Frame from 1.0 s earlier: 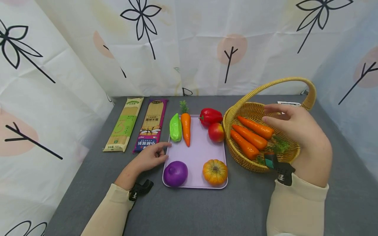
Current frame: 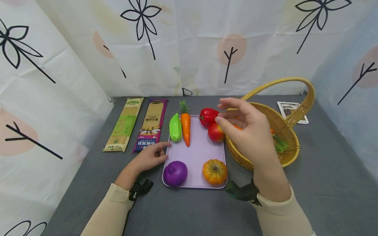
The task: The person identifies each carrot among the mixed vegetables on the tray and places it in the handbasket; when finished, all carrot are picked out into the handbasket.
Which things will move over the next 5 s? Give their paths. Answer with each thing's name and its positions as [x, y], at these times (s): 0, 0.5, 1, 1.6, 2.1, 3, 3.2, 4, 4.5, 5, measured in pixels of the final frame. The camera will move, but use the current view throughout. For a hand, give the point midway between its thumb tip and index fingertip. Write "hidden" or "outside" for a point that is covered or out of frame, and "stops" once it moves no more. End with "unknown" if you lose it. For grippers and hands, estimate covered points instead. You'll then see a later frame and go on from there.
orange toy carrot with green leaves: [186, 127] [186, 127] [186, 127] [186, 127] [186, 127] [190, 131] [189, 131] [187, 121] [187, 125] [197, 119]
right hand: [218, 111] [194, 113] [187, 118] [186, 130] [184, 140] [194, 142] [193, 145] [195, 139] [202, 134] [215, 132]

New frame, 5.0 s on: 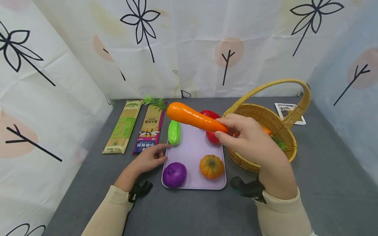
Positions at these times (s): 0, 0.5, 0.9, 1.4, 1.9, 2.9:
orange toy carrot with green leaves: [196, 119] [242, 111] [277, 106] [303, 107] [292, 115] [271, 113]
right hand: [213, 132] [262, 128] [297, 127] [321, 128] [309, 133] [286, 129]

